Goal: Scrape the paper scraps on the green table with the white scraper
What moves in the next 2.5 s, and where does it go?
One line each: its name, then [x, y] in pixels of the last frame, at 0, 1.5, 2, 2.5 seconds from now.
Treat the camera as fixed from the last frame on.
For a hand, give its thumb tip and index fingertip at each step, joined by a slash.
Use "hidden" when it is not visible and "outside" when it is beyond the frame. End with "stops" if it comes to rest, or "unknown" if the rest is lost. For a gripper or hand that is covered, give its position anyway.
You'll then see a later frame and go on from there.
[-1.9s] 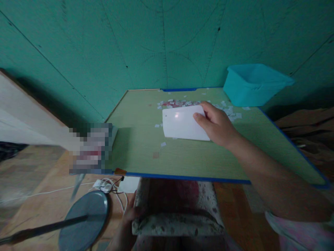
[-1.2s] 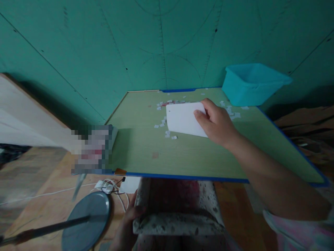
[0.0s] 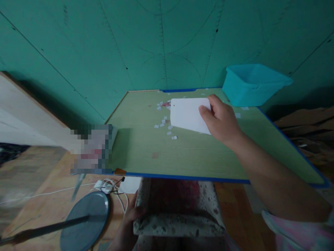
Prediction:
white plastic scraper: [190, 115] [182, 126] [181, 128] [174, 139]
left hand: [144, 208]/[147, 188] [142, 203]/[141, 194] unknown
right hand: [201, 108]/[204, 112] [192, 129]/[194, 125] [192, 129]/[193, 126] [186, 139]/[187, 137]

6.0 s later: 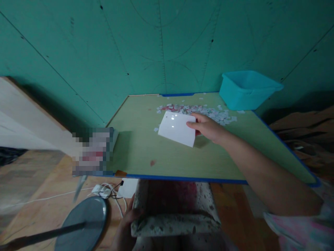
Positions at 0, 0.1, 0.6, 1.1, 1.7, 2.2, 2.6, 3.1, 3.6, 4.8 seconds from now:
white plastic scraper: [177, 128] [177, 128] [171, 134] [165, 156] [166, 158] [179, 119] [185, 110] [172, 128] [160, 137] [185, 135]
pink paper scrap: [153, 162] [153, 162] [153, 162] [149, 172] [154, 177] hidden hidden hidden hidden hidden
white paper scrap: [156, 130] [156, 130] [156, 130] [156, 130] [156, 130] [156, 130] [156, 130] [156, 130] [156, 130] [167, 159]
left hand: [136, 209]/[133, 191] [136, 207]/[134, 191] [140, 208]/[141, 194] [138, 207]/[140, 200] [138, 205]/[141, 188] [138, 206]/[134, 192] [137, 207]/[134, 187] [141, 208]/[139, 195] [138, 206]/[141, 190] [146, 207]/[150, 191]
right hand: [186, 124]/[186, 124] [186, 125]/[186, 124] [182, 133]/[182, 133] [176, 151]/[178, 151] [177, 155]/[177, 154] [190, 113]/[192, 117] [192, 110]/[194, 111] [181, 124]/[180, 125] [172, 135]/[171, 136] [189, 124]/[188, 123]

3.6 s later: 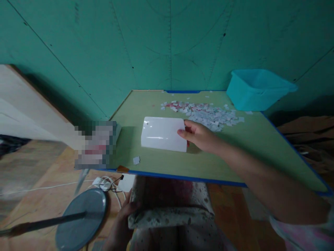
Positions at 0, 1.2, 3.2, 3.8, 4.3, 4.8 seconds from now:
white plastic scraper: [164, 134] [189, 133] [181, 125] [182, 130] [183, 134] [178, 136]
speckled fabric bin: [171, 202] [177, 204] [184, 210] [182, 207] [179, 204] [180, 204]
white paper scrap: [136, 160] [170, 157] [168, 149] [168, 149] hidden hidden
left hand: [139, 202]/[142, 187] [146, 203]/[151, 188] [144, 206]/[147, 203] [148, 204]/[148, 185] [146, 200]/[152, 190] [146, 202]/[150, 196]
right hand: [176, 133]/[176, 134] [195, 122]/[193, 122] [189, 122]/[186, 120] [191, 123]/[185, 118] [189, 125]/[186, 123] [186, 129]/[181, 127]

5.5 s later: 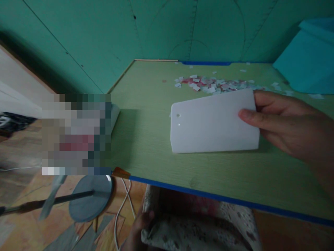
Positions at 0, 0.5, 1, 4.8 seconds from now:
white plastic scraper: [215, 123] [213, 134] [214, 142] [204, 108]
right hand: [237, 113]/[224, 107] [233, 122]/[221, 119] [234, 133]/[229, 133] [213, 113]/[210, 124]

